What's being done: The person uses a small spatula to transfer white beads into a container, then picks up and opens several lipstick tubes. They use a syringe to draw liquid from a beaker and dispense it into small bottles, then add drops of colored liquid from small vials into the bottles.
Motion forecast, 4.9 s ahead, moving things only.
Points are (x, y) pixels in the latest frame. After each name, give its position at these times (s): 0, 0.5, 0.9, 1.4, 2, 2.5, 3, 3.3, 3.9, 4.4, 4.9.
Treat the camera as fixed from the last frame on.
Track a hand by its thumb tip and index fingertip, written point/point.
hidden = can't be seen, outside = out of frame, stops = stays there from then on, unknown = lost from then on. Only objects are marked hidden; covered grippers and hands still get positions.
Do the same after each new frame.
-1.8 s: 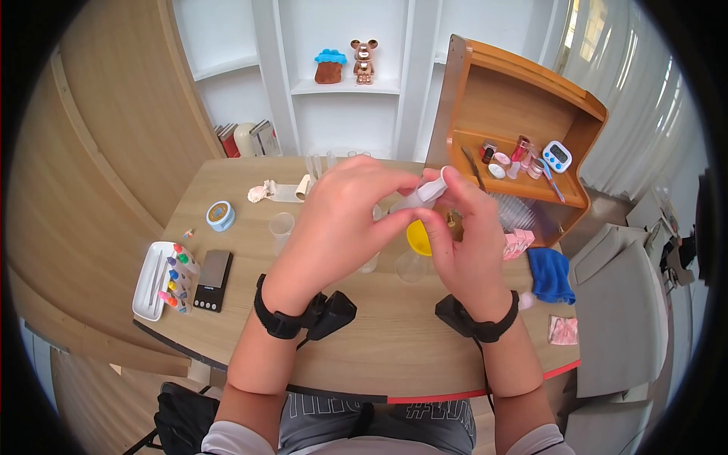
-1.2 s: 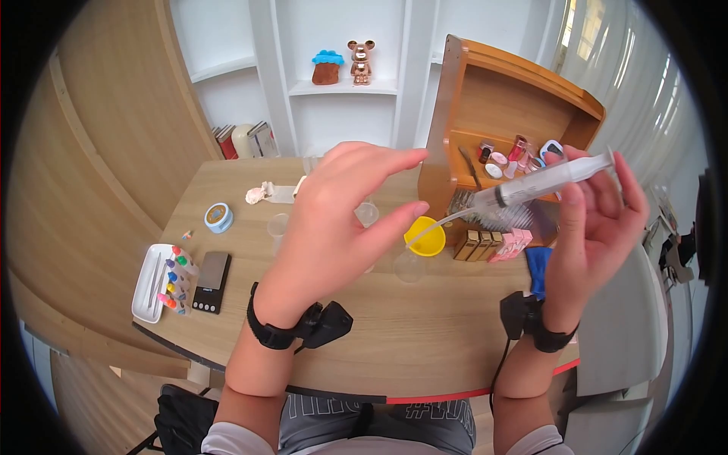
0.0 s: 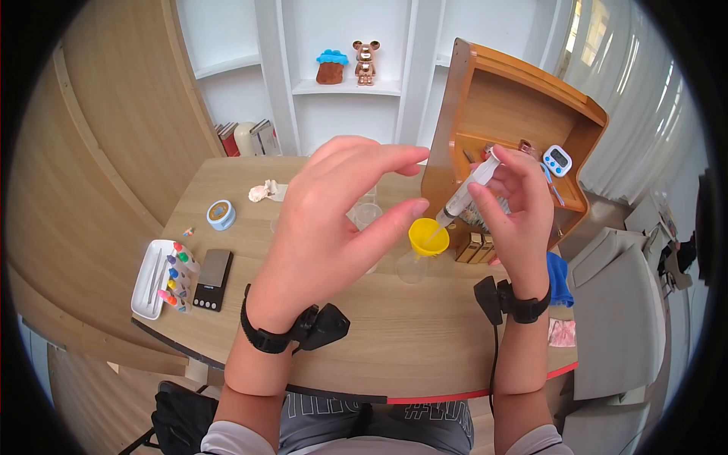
clear plastic syringe with white plunger: (466, 193) (462, 196) (460, 198) (462, 199) (432, 205) (390, 218) (395, 223) (397, 224) (402, 224) (405, 224) (417, 224)
right hand: (472, 187)/(491, 149) (469, 191)/(485, 155) (468, 190)/(482, 159) (474, 185)/(484, 170) (446, 208)/(464, 175) (393, 220)/(399, 194) (403, 217)/(406, 201) (410, 215)/(411, 201) (421, 208)/(424, 194) (433, 203)/(438, 187) (456, 200)/(465, 179)

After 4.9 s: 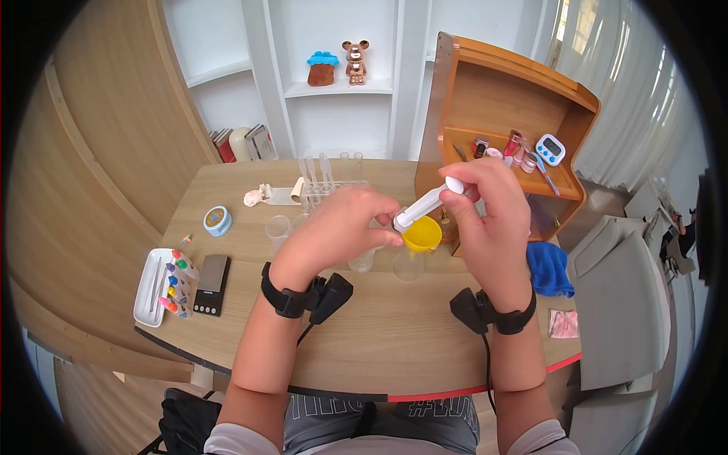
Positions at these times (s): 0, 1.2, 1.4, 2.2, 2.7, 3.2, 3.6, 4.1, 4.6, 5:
clear plastic syringe with white plunger: (405, 220) (401, 203) (399, 205) (393, 206) (389, 211) (389, 213) (394, 215) (403, 216) (408, 203) (413, 194)
left hand: (398, 245)/(393, 222) (393, 220)/(398, 203) (391, 222)/(396, 204) (385, 221)/(389, 203) (385, 218)/(386, 204) (390, 226)/(386, 206) (393, 232)/(386, 212) (397, 236)/(391, 215) (400, 224)/(398, 201) (400, 215)/(402, 192)
right hand: (442, 193)/(449, 172) (391, 219)/(438, 144) (391, 219)/(431, 146) (392, 212)/(409, 175) (393, 212)/(404, 188) (404, 208)/(401, 176) (420, 199)/(419, 163) (448, 186)/(455, 146) (433, 190)/(453, 145) (404, 213)/(457, 135)

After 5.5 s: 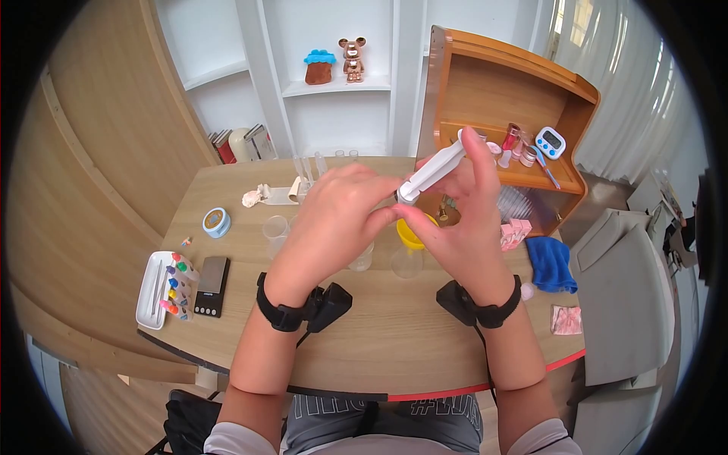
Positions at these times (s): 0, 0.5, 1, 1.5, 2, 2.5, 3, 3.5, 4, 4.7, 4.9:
clear plastic syringe with white plunger: (407, 193) (405, 196) (401, 197) (397, 198) (381, 211) (389, 213) (394, 216) (403, 214) (403, 198) (369, 173) (365, 167)
left hand: (392, 213)/(399, 187) (394, 216)/(396, 191) (394, 215)/(398, 190) (391, 214)/(395, 188) (383, 225)/(377, 206) (389, 233)/(383, 213) (391, 240)/(390, 215) (391, 239)/(393, 214) (394, 222)/(394, 198) (373, 197)/(375, 177) (367, 192)/(370, 172)
right hand: (400, 211)/(460, 126) (404, 213)/(439, 142) (405, 208)/(421, 158) (404, 204)/(412, 177) (398, 207)/(393, 187) (413, 200)/(408, 185) (441, 188)/(437, 172) (458, 182)/(457, 163) (440, 182)/(455, 139) (367, 188)/(383, 85) (364, 182)/(381, 80)

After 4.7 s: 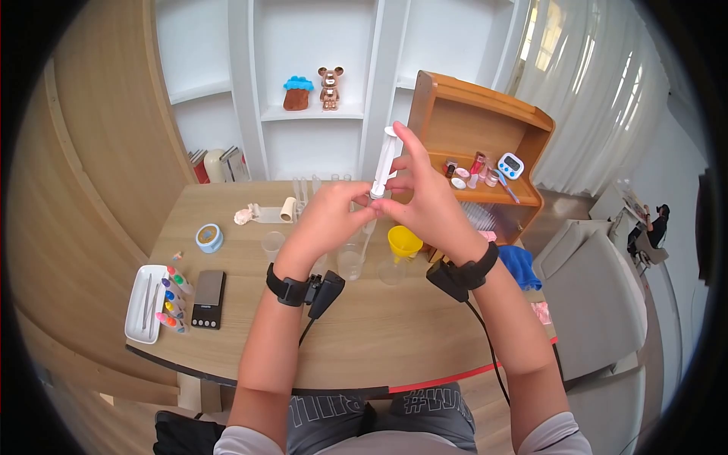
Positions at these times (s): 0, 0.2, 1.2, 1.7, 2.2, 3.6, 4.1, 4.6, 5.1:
clear plastic syringe with white plunger: (378, 191) (374, 186) (372, 210) (418, 174) (458, 185) (440, 189) (361, 213) (357, 227) (358, 227)
left hand: (378, 210)/(378, 195) (372, 207)/(373, 191) (369, 232)/(363, 211) (398, 208)/(396, 179) (438, 212)/(438, 189) (429, 206)/(429, 185) (359, 225)/(356, 207) (358, 243)/(352, 227) (361, 242)/(350, 229)
right hand: (378, 202)/(396, 125) (376, 197)/(394, 122) (375, 220)/(392, 151) (419, 189)/(469, 108) (461, 200)/(505, 129) (453, 189)/(461, 168) (367, 211)/(368, 193) (361, 222)/(360, 208) (365, 200)/(363, 182)

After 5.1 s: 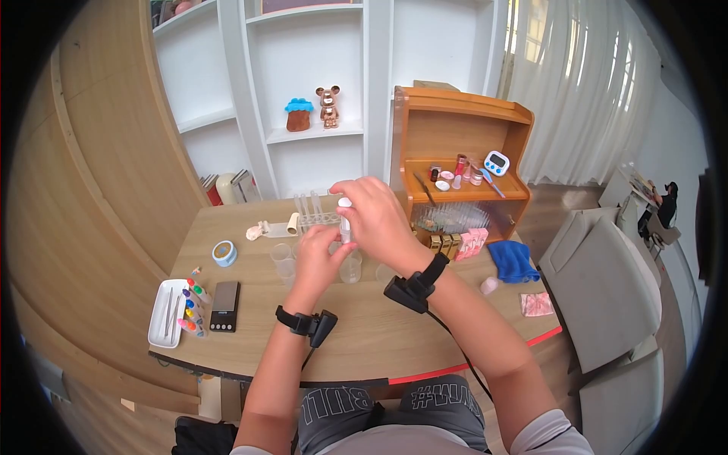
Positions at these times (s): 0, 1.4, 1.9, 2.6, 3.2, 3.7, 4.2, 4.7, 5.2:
clear plastic syringe with white plunger: (345, 231) (367, 207) (440, 165) (423, 190) (415, 197) (384, 172) (343, 222) stops
left hand: (352, 246)/(342, 234) (367, 226)/(360, 208) (423, 190)/(423, 172) (415, 211)/(416, 195) (415, 210)/(414, 197) (385, 187)/(382, 167) (344, 231)/(340, 216) (352, 231)/(343, 222) (354, 233)/(344, 222)
right hand: (344, 207)/(339, 192) (373, 210)/(385, 157) (437, 175)/(483, 101) (423, 196)/(440, 146) (420, 194)/(425, 176) (391, 168)/(396, 149) (343, 212)/(340, 201) (346, 200)/(342, 184) (346, 181)/(342, 161)

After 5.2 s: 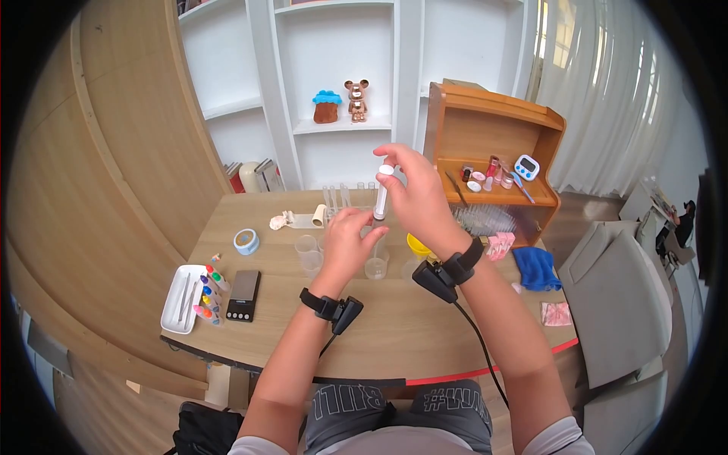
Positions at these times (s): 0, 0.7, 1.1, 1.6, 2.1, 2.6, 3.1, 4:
clear plastic syringe with white plunger: (379, 214) (384, 203) (406, 180) (471, 162) (451, 185) (447, 194) (437, 171) (374, 220)
left hand: (384, 229)/(375, 217) (385, 222)/(376, 207) (396, 201)/(396, 183) (457, 186)/(455, 170) (447, 201)/(445, 187) (447, 206)/(445, 193) (439, 182)/(432, 164) (379, 230)/(371, 218)
right hand: (383, 175)/(380, 154) (388, 187)/(392, 149) (405, 195)/(435, 111) (473, 171)/(506, 93) (456, 185)/(468, 143) (457, 191)/(461, 174) (445, 155)/(452, 139) (379, 207)/(377, 195)

